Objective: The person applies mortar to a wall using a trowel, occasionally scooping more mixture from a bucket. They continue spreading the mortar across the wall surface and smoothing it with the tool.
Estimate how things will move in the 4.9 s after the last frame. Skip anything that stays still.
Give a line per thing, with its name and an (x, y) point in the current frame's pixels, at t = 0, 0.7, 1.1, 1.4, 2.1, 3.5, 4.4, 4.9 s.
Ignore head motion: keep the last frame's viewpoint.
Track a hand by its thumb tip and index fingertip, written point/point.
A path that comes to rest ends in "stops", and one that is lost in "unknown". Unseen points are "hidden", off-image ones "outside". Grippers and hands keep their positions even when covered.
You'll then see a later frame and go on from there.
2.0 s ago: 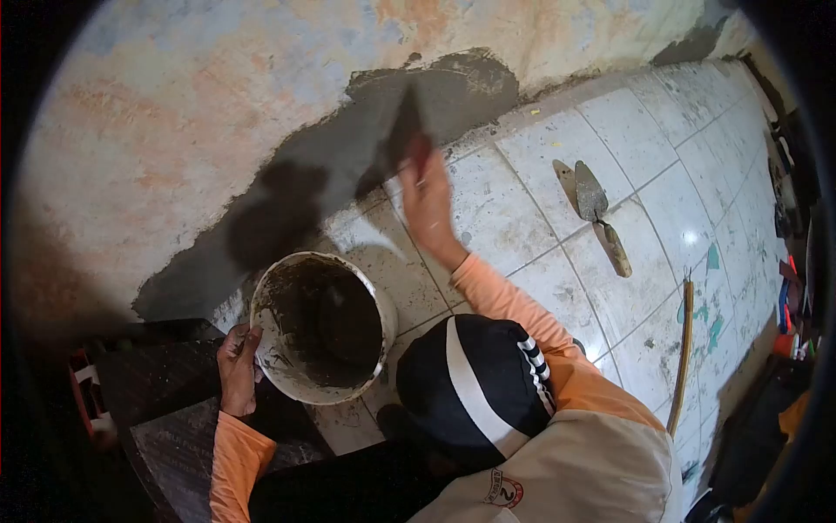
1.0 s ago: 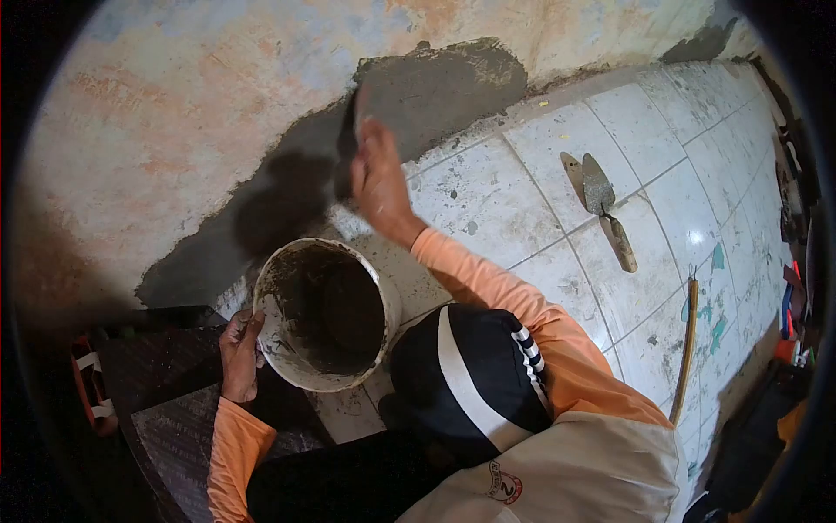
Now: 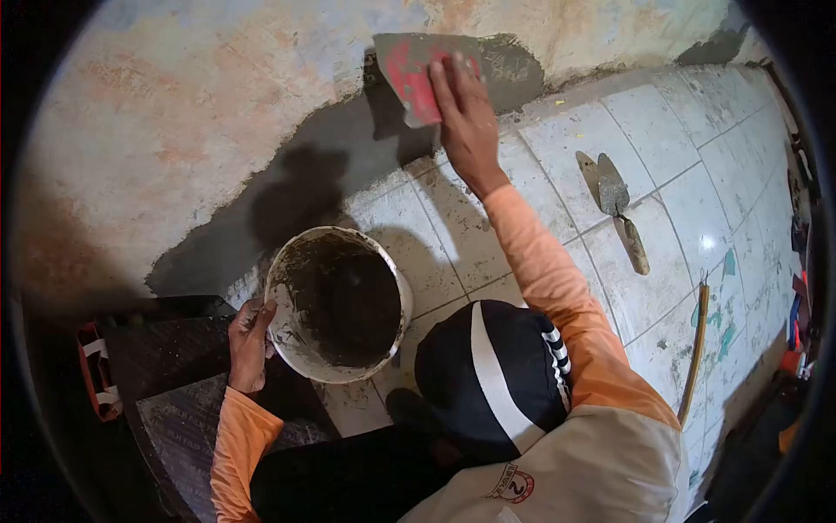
red flat plastering scraper: (421, 76) (383, 101) (485, 68) (398, 158) (463, 123) (486, 93) (512, 101) (462, 145)
right hand: (444, 113)/(432, 70) (388, 141)/(392, 100) (476, 104)/(493, 65) (411, 190)/(412, 160) (459, 120)/(453, 121) (498, 86)/(486, 91) (510, 97)/(503, 99) (473, 149)/(471, 146)

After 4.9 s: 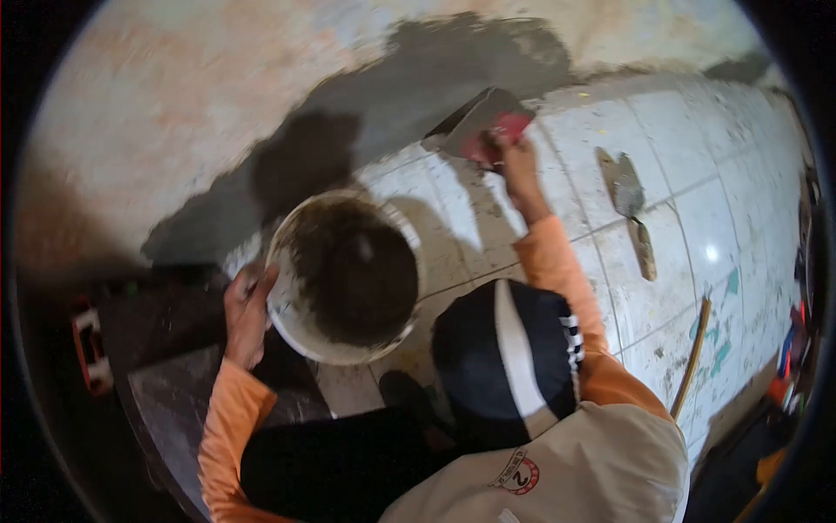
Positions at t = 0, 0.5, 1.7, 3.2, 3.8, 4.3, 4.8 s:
white mortar bucket: (345, 276) (401, 272) (410, 266) (379, 265) (372, 265) stops
red flat plastering scraper: (481, 127) (409, 233) (474, 242) (495, 140) (482, 99) (488, 127) (498, 106)
left hand: (273, 270)/(275, 268) (343, 246)/(337, 237) (349, 234)/(341, 227) (298, 243)/(297, 236) (292, 248)/(291, 240) stops
right hand: (492, 132)/(490, 129) (450, 249)/(428, 207) (506, 221)/(490, 200) (499, 145)/(500, 139) (487, 97)/(481, 88) (487, 127)/(486, 121) (506, 105)/(498, 103)

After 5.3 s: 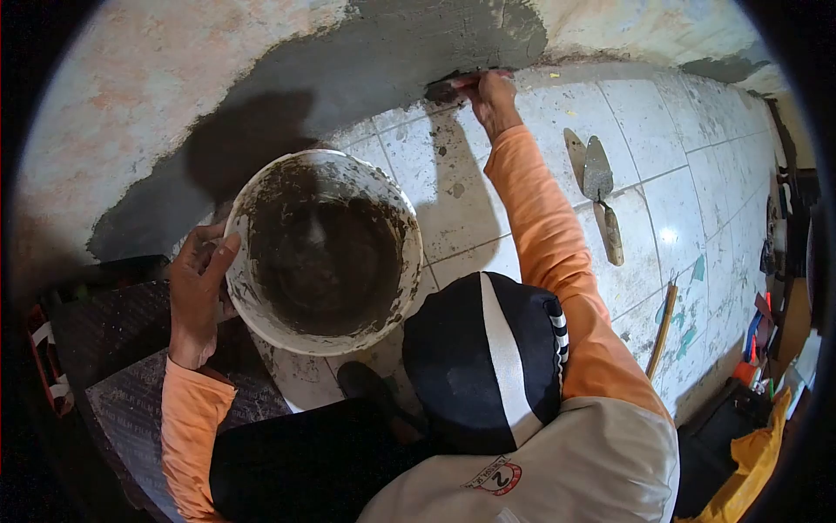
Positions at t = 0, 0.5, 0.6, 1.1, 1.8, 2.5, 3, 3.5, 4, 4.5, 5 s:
white mortar bucket: (324, 251) (320, 252) (315, 254) (302, 263) stops
red flat plastering scraper: (470, 80) (533, 91) (527, 78) (464, 92) (470, 92) (522, 100) (539, 56) (525, 94) (518, 11) (444, 104) (444, 60)
left hand: (230, 237)/(229, 230) (230, 236)/(228, 233) (223, 238)/(222, 235) (219, 260)/(218, 255) (216, 265)/(218, 259) (217, 261)/(217, 252) (217, 252)/(218, 246) (217, 251)/(220, 244) (219, 254)/(221, 247) (219, 263)/(220, 254) (217, 260)/(214, 253)
right hand: (477, 73)/(468, 67) (530, 100)/(522, 97) (515, 91)/(514, 84) (458, 115)/(450, 115) (452, 122)/(450, 115) (528, 101)/(521, 100) (538, 52)/(532, 49) (531, 92)/(523, 90) (534, 12)/(518, 9) (443, 101)/(433, 100) (443, 54)/(431, 55)

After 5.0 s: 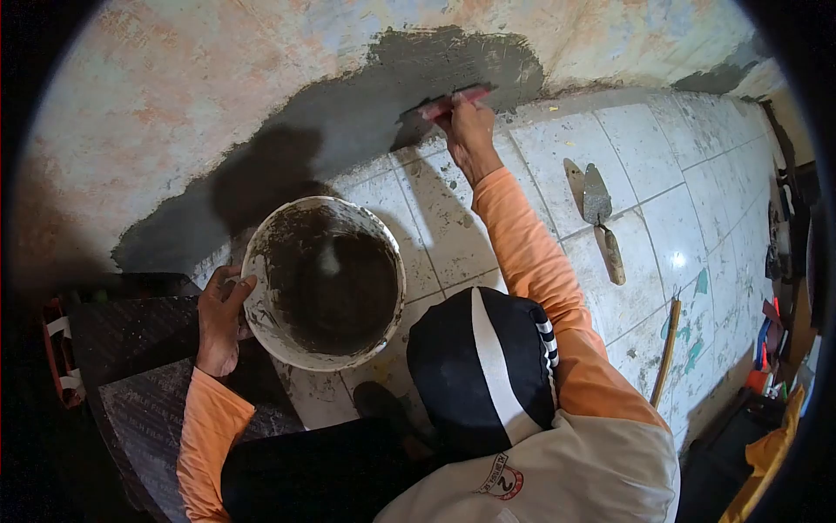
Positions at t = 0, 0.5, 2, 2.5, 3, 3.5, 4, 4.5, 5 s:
red flat plastering scraper: (452, 101) (471, 107) (528, 76) (519, 121) (434, 82) (477, 139) (405, 97) (434, 107) (458, 122)
right hand: (452, 96)/(441, 97) (478, 116)/(469, 119) (519, 71)/(509, 80) (513, 130)/(504, 138) (402, 101)/(417, 93) (469, 151)/(464, 157) (381, 117)/(388, 125) (419, 109)/(410, 118) (444, 140)/(442, 139)

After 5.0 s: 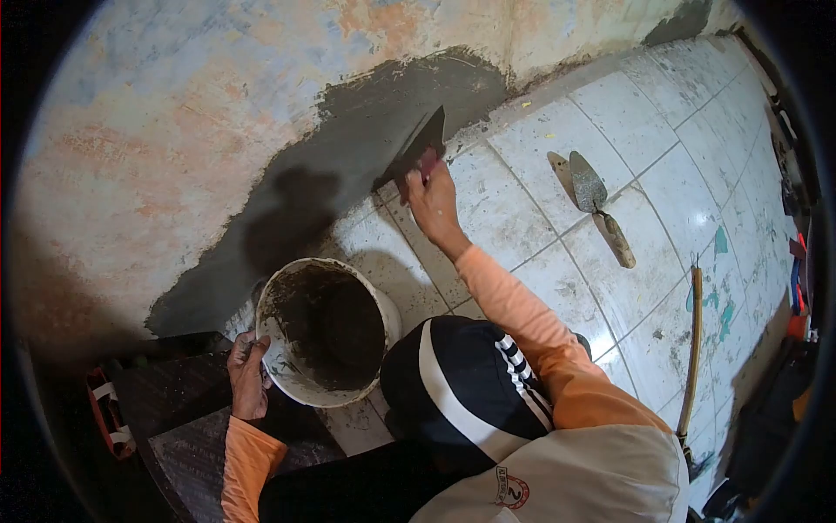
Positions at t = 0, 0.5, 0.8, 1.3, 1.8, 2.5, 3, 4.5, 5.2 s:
white mortar bucket: (327, 332) (328, 331) (327, 330) (318, 349) (316, 350) (327, 349) (316, 356) (303, 344) (302, 347)
red flat plastering scraper: (422, 150) (347, 193) (420, 133) (428, 228) (424, 235) (341, 305) (300, 342) (339, 162) (359, 153)
left hand: (263, 338)/(264, 335) (263, 337)/(264, 334) (265, 337)/(264, 334) (257, 366)/(253, 355) (251, 342)/(251, 335) (279, 309)/(275, 298) (271, 309)/(270, 298) (240, 316)/(246, 310) (238, 323)/(247, 320)
right hand: (413, 171)/(412, 170) (363, 230)/(362, 214) (422, 173)/(429, 138) (440, 243)/(430, 240) (448, 225)/(446, 230) (325, 344)/(326, 338) (307, 359)/(297, 361) (358, 144)/(347, 130) (383, 178)/(346, 176)

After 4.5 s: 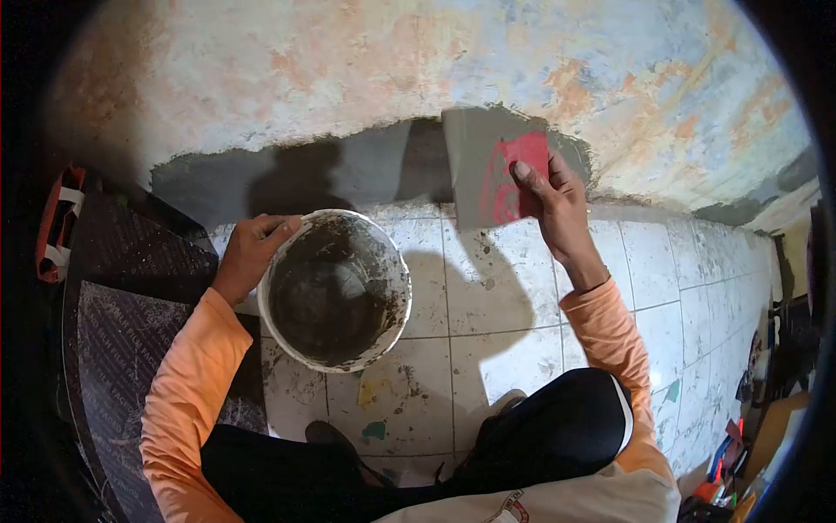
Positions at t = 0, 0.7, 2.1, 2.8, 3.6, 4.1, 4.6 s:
white mortar bucket: (334, 290) (333, 292) (335, 291) (341, 292) (394, 322) (389, 319) (348, 301)
red flat plastering scraper: (496, 167) (473, 167) (520, 148) (498, 161) (431, 257) (387, 321) (404, 305)
left hand: (294, 225)/(295, 224) (289, 229)/(291, 233) (289, 230)/(293, 233) (293, 233)/(292, 233) (382, 274)/(371, 258) (387, 262)/(371, 246) (317, 242)/(313, 232)
right hand: (525, 167)/(518, 150) (475, 199)/(455, 177) (506, 186)/(501, 153) (490, 197)/(492, 159) (362, 309)/(363, 304) (377, 310)/(368, 291) (418, 282)/(406, 268)

